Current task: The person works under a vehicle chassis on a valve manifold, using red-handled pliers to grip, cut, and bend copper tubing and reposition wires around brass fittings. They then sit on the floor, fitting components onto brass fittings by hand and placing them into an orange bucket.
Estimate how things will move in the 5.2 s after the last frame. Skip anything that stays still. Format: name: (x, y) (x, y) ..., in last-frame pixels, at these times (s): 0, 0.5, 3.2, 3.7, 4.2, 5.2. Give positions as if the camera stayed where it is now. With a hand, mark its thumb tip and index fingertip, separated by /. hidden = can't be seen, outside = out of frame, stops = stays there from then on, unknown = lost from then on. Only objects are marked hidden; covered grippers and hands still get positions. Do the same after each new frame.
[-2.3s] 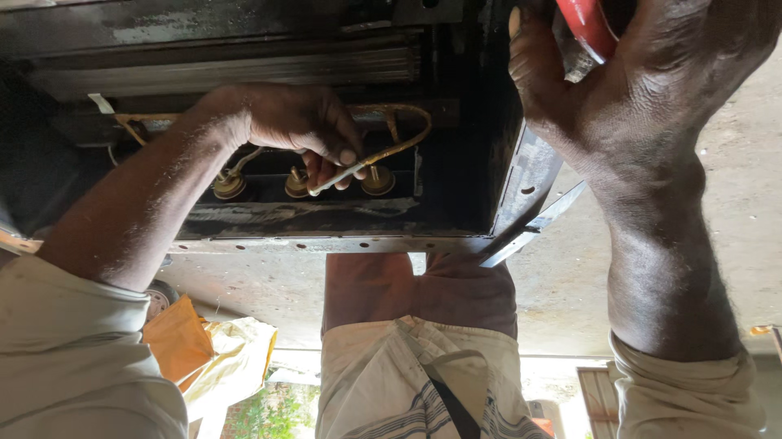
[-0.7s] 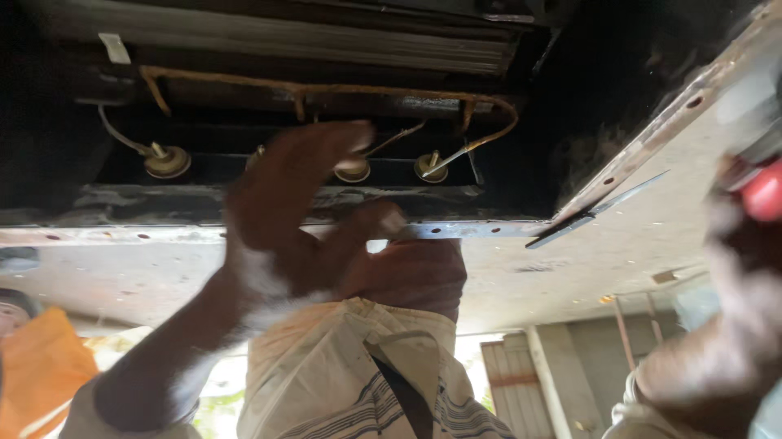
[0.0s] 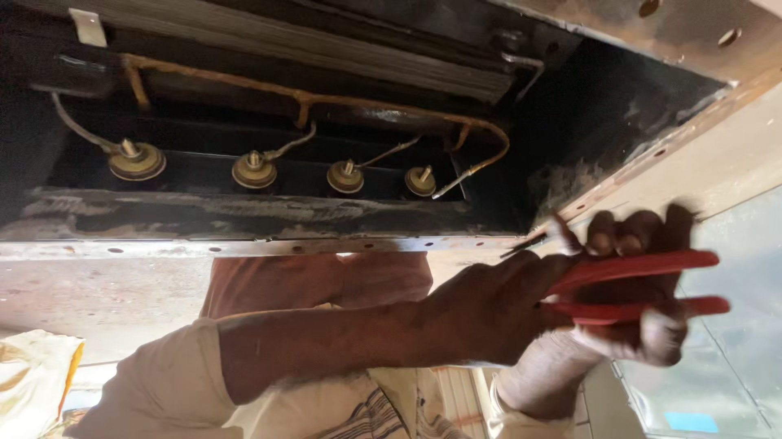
red-handled pliers: (599, 290) (606, 271) hidden (418, 96) (431, 110) (456, 136)
left hand: (550, 336)/(575, 289) (434, 188)/(422, 180) (431, 159)/(421, 159) (448, 169)/(444, 160) (444, 174)/(451, 161) (457, 182)/(451, 99)
right hand: (660, 307)/(672, 212) (719, 303)/(751, 260) unknown

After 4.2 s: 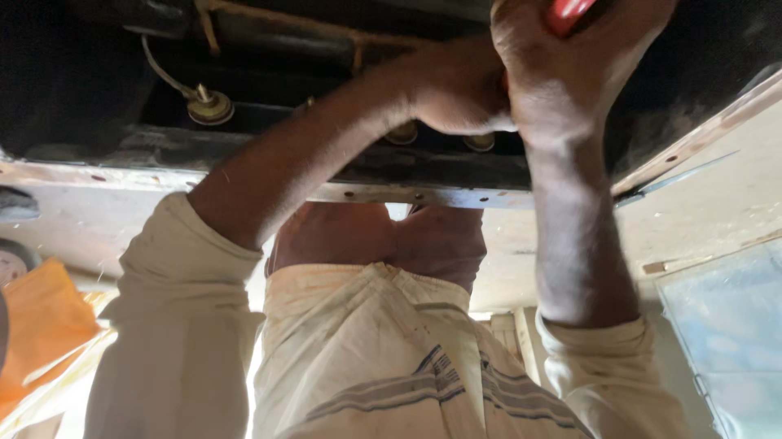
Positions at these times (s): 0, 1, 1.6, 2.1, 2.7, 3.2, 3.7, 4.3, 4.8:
red-handled pliers: (506, 27) (536, 58) (672, 116) (696, 225) (569, 102) (521, 76) (458, 74) (337, 39) (334, 105)
paper-wrapped lead wire: hidden hidden (546, 95) (543, 93) hidden hidden hidden (508, 101) (487, 106)
left hand: (516, 120)/(525, 107) (532, 124)/(530, 22) (451, 148)/(451, 138) (475, 262)/(478, 242) (531, 173)/(590, 61) (511, 105)/(556, 55) (484, 114)/(501, 103) (371, 87)/(382, 76) (393, 140)/(396, 132)

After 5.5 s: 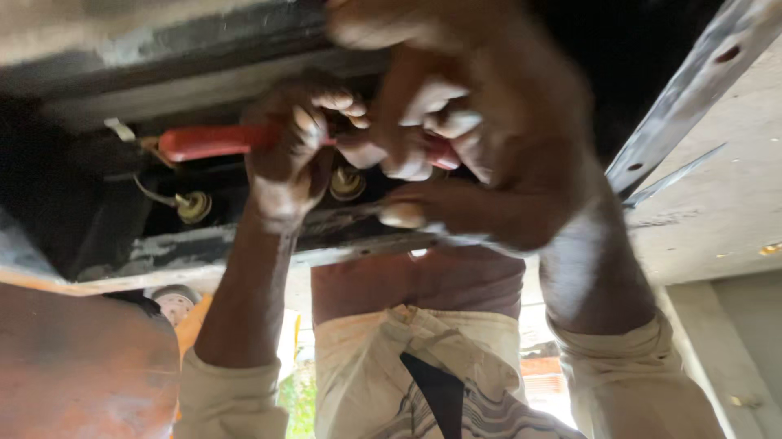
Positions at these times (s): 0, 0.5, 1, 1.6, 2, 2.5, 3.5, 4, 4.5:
red-handled pliers: (263, 141) (561, 235) (578, 304) (523, 260) (525, 245) (497, 232) (474, 221) (436, 211) (410, 276)
paper-wrapped lead wire: (435, 137) (430, 140) (430, 140) (464, 122) (459, 132) (460, 135) (456, 135) hidden hidden
left hand: (315, 124)/(344, 117) (604, 210)/(578, 169) (556, 291)/(545, 253) (442, 153)/(411, 155) (421, 198)/(422, 163) (418, 182)/(426, 162) (425, 179)/(423, 139) (549, 158)/(536, 143) (536, 130)/(526, 127)
right hand: (393, 215)/(381, 104) (557, 271)/(587, 183) (575, 329)/(584, 268) (579, 321)/(610, 288) (535, 315)/(649, 251) (504, 313)/(594, 264) (505, 313)/(524, 287) (441, 332)/(480, 291) (380, 295)/(413, 262)

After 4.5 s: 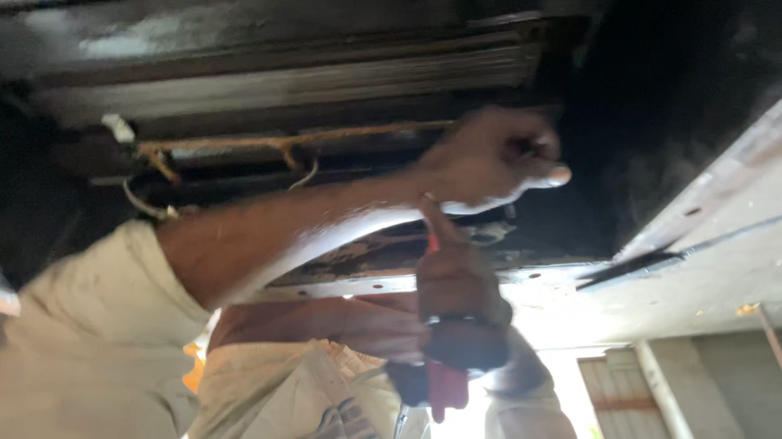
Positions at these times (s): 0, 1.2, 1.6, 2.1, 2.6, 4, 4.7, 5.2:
red-handled pliers: (440, 317) (681, 303) (590, 215) (535, 185) (527, 118) (503, 119) (364, 66) (559, 187)
paper-wrapped lead wire: hidden (518, 152) (506, 173) hidden hidden (491, 156) (477, 166) (479, 126)
left hand: (567, 170)/(553, 166) (499, 203)/(487, 198) (515, 226)/(513, 194) (504, 200)/(511, 188) (523, 181)/(507, 189) (441, 195)/(446, 181) (454, 165)/(436, 152) (431, 159)/(422, 147)
right hand: (403, 337)/(444, 301) (742, 426)/outside (579, 312)/(601, 190) (491, 210)/(476, 136) (497, 121)/(485, 58) (430, 41)/(438, 61) (329, 91)/(317, 41) (558, 213)/(659, 54)

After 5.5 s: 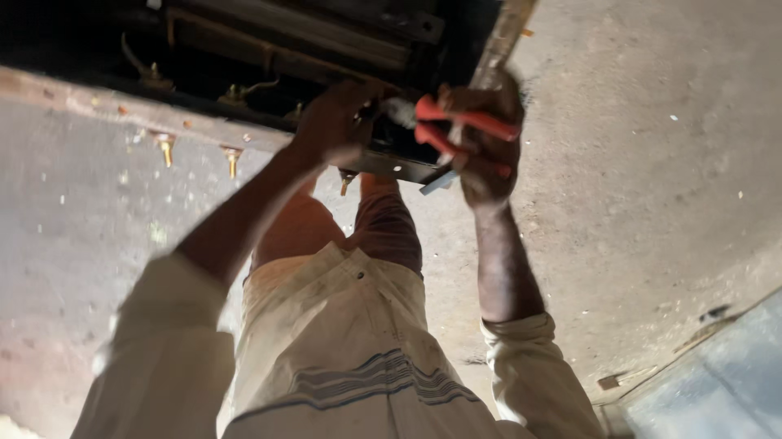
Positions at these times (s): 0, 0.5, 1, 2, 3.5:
red-handled pliers: (442, 126) (299, 180) (169, 278) outside outside
dark-handled knife: (442, 179) (442, 179) (448, 179) outside outside
left hand: (367, 133)/(375, 100) (299, 211)/(290, 194) (203, 278)/(202, 283) outside outside
right hand: (451, 154)/(488, 80) (462, 142)/(512, 131) (451, 130)/(472, 117) (63, 136)/(72, 133) outside

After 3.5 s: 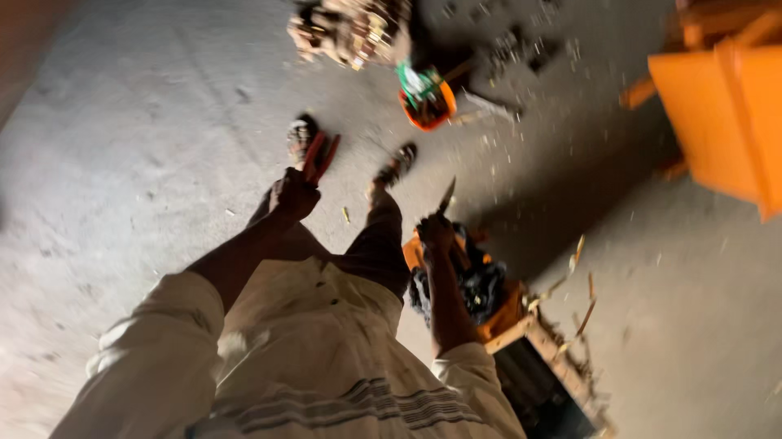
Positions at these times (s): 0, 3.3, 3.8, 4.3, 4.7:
red-handled pliers: (316, 163) (371, 132) stops
dark-handled knife: (446, 201) (398, 185) hidden hidden hidden
steel open-ended wrench: (491, 105) (379, 203) (393, 192) stops
right hand: (432, 207)/(431, 208) (372, 205)/(377, 210) (413, 166)/(418, 164) (415, 155)/(419, 156) (423, 161)/(423, 158)

